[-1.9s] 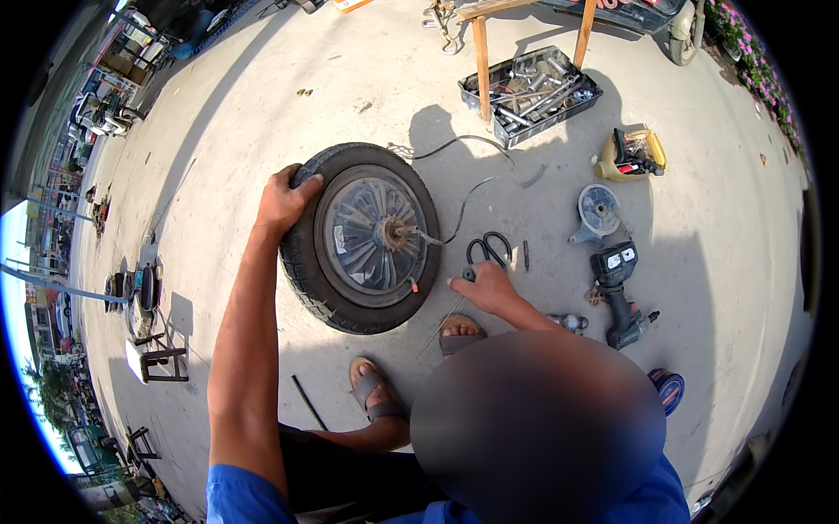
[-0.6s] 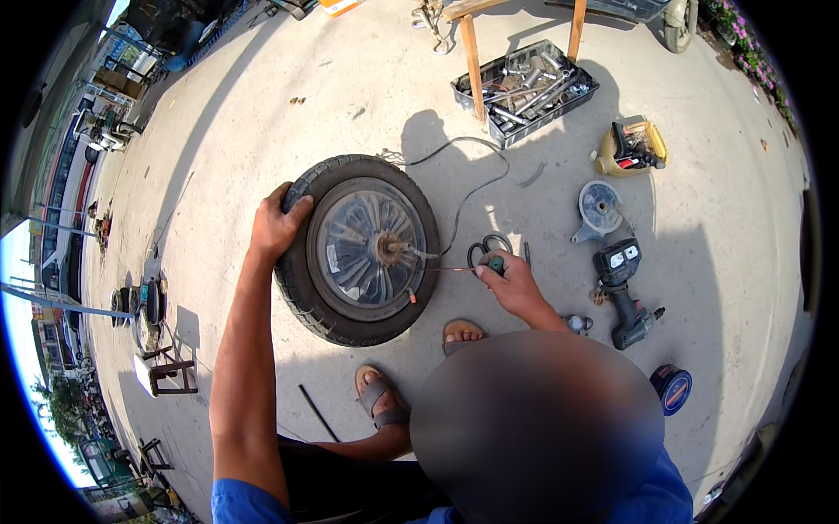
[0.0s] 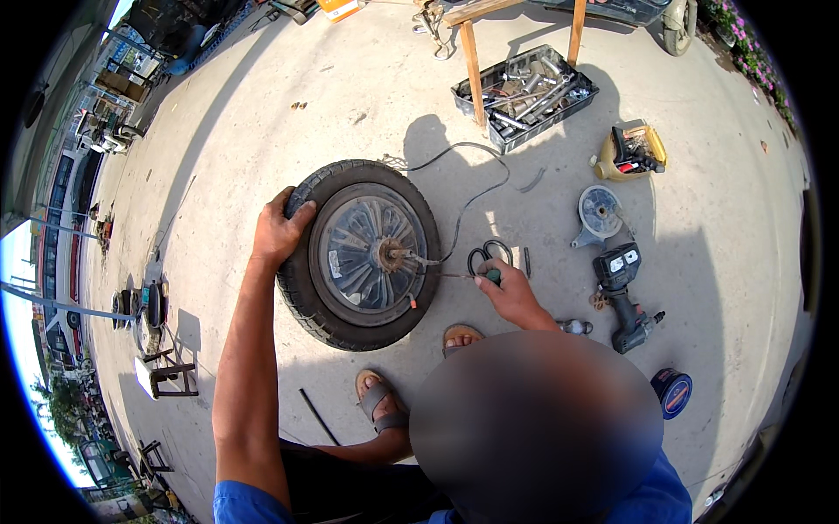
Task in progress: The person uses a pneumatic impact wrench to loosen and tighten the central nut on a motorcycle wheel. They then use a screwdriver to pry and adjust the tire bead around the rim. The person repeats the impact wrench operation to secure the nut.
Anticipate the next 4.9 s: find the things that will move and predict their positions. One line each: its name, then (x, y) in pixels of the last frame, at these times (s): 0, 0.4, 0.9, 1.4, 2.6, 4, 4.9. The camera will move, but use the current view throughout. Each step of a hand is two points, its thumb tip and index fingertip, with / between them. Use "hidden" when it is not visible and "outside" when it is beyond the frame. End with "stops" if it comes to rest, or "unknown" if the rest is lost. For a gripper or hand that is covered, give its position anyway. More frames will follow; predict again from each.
scooter wheel with black tire, hub motor and cable: (359, 254) (360, 255) (366, 260) (365, 265) (368, 266) hidden (371, 271)
green-handled tool with long metal rod: (476, 276) (477, 279) (482, 296) (479, 304) (463, 308) (474, 275) (479, 264)
left hand: (312, 205)/(298, 192) (316, 207)/(297, 192) (319, 219)/(295, 196) (317, 232)/(293, 206) (327, 216)/(296, 225) unknown
right hand: (479, 280)/(482, 271) (479, 284)/(489, 270) (485, 279)/(483, 295) (481, 293)/(471, 290) (458, 317)/(466, 311) (474, 277)/(474, 267) (473, 265)/(480, 278)

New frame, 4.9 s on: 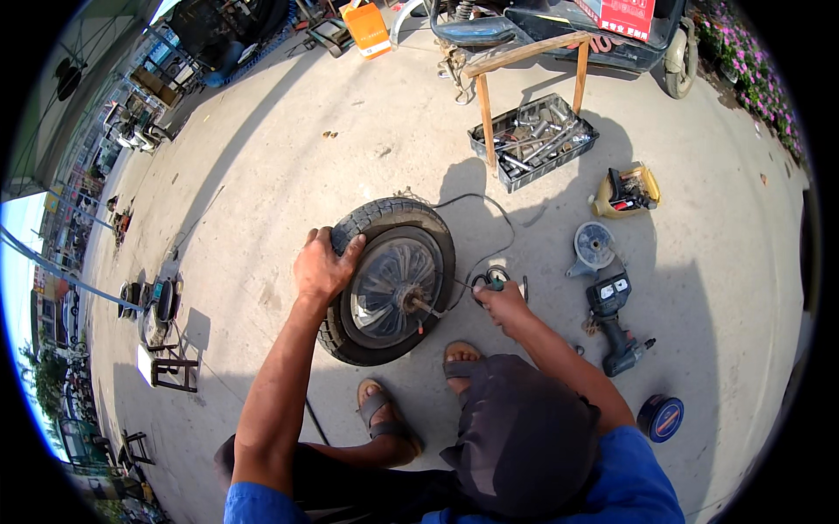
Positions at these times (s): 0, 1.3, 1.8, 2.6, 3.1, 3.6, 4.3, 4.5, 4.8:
green-handled tool with long metal rod: (482, 287) (473, 270) (483, 275) (482, 277) (477, 277) (478, 276) (478, 278) (477, 281) (484, 281)
left hand: (361, 239)/(331, 240) (363, 242)/(333, 242) (371, 243)/(341, 239) (381, 241)/(350, 233) stops
right hand: (476, 288)/(482, 300) (469, 274)/(477, 276) (485, 263)/(475, 279) (478, 284)/(475, 281) (472, 284)/(469, 280) (477, 280)/(474, 271) (479, 260)/(460, 281) (488, 263)/(463, 279) (484, 264)/(500, 256)

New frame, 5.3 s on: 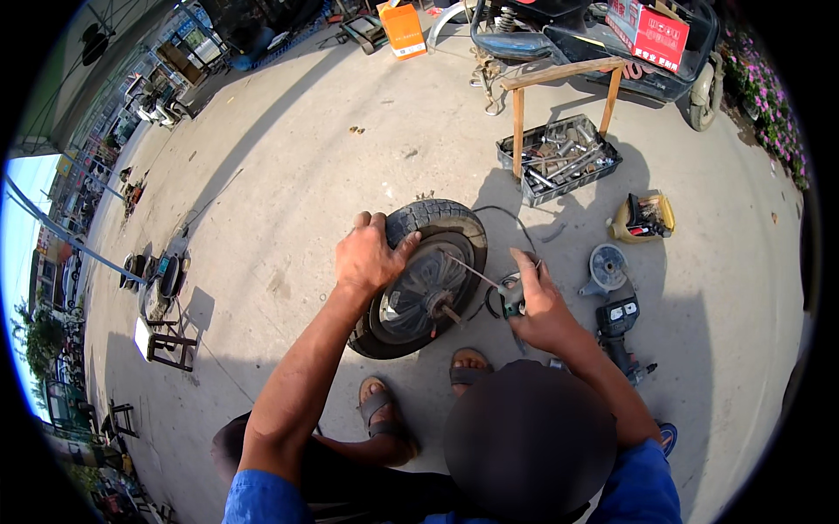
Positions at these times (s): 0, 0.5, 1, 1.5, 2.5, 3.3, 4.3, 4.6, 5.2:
green-handled tool with long metal rod: (501, 287) (484, 280) (489, 283) (490, 292) (471, 298) (473, 311) (469, 312) (468, 312) (469, 301)
right hand: (507, 313)/(513, 253) (493, 305)/(490, 278) (483, 294)/(485, 277) (492, 304)/(488, 286) (471, 310)/(467, 293) (477, 290)/(450, 307) (464, 325)/(465, 308) (464, 325)/(465, 308) (477, 298)/(458, 311)

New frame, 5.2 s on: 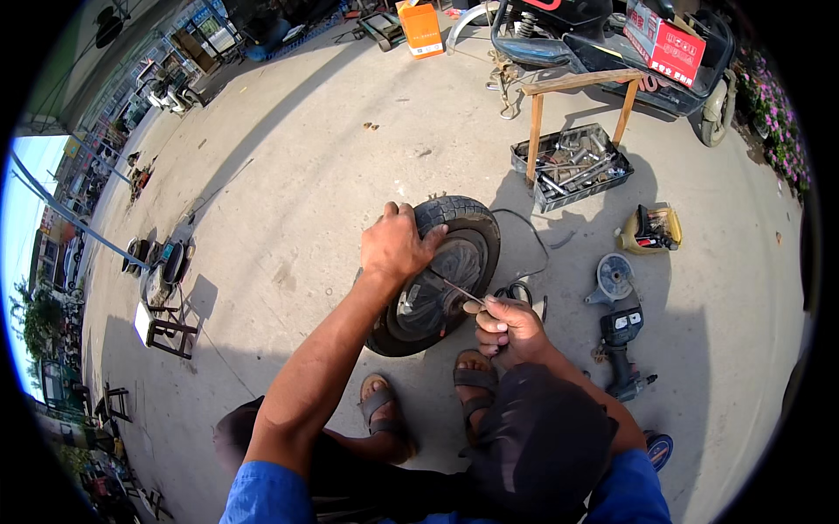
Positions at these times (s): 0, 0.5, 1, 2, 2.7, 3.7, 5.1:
scooter wheel with black tire, hub motor and cable: (431, 276) (437, 274) (433, 275) (434, 274) (445, 275) (447, 275) (456, 278)
green-handled tool with long metal rod: (481, 303) (484, 326) (466, 339) (477, 337) (500, 339) (539, 301) (512, 268)
left hand: (443, 229)/(406, 221) (447, 227)/(409, 218) (447, 226)/(409, 218) (446, 225)/(410, 215) (469, 227)/(439, 212) (477, 225)/(446, 211) (491, 231)/(458, 215)
right hand: (490, 300)/(470, 312) (477, 333)/(471, 329) (461, 352)/(456, 333) (481, 330)/(462, 336) (500, 343)/(489, 342) (528, 308)/(525, 305) (494, 270)/(499, 265)

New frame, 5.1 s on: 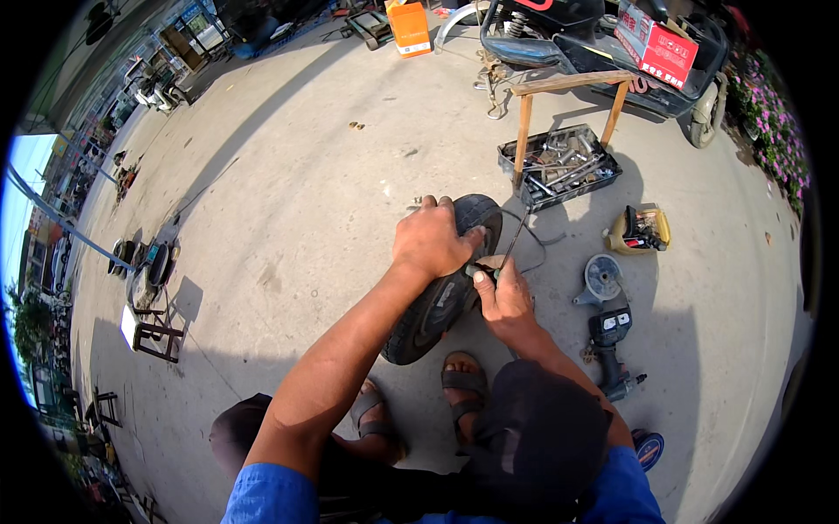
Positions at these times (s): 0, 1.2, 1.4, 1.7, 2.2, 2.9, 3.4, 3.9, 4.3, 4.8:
scooter wheel with black tire, hub motor and cable: (442, 280) (431, 284) (427, 284) (422, 282) (425, 279) (425, 280) (431, 283) (430, 284) (429, 284) (422, 285)
green-handled tool with long metal rod: (499, 270) (489, 276) (484, 274) (479, 268) (505, 249) (497, 249) (505, 256) stops
left hand: (478, 233)/(444, 216) (455, 247)/(430, 215) (450, 247)/(424, 219) (444, 243)/(418, 219) (442, 238)/(416, 216) (443, 240)/(417, 216) (453, 252)/(426, 224) (449, 256)/(425, 227) (444, 247)/(417, 219) (430, 250)/(404, 221)
right hand: (481, 272)/(486, 267) (512, 191)/(505, 220) (502, 193)/(497, 223) (455, 273)/(468, 273) (482, 257)/(497, 252) (479, 245)/(494, 242) (525, 163)/(521, 193) (530, 169)/(524, 196) (477, 262)/(483, 263) (487, 262)/(492, 267)

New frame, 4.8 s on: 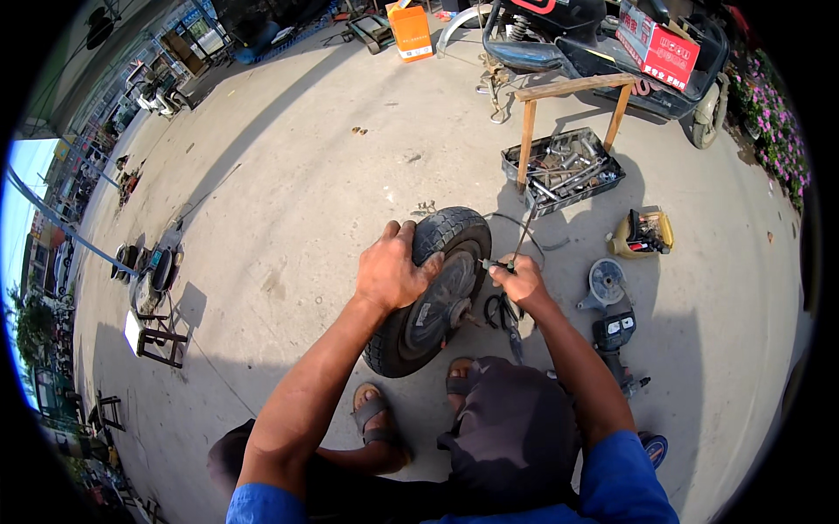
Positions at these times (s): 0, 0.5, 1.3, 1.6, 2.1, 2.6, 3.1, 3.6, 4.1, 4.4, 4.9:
green-handled tool with long metal rod: (511, 262) (506, 266) (503, 271) (509, 272) (508, 277) (504, 278) (497, 265) (512, 274) (495, 288) (490, 290) (480, 292)
left hand: (437, 258)/(411, 229) (434, 258)/(410, 229) (442, 260)/(414, 229) (446, 268)/(418, 233) (430, 284)/(405, 244) (430, 279)/(406, 242) (410, 264)/(389, 232) (408, 262)/(388, 233) stops
right hand: (494, 268)/(498, 273) (487, 271)/(495, 271) (494, 236)/(506, 233) (513, 195)/(513, 224) (526, 205)/(523, 221) (525, 213)/(519, 228) (475, 268)/(477, 276) (491, 278)/(489, 282) (476, 294)/(478, 294) stops

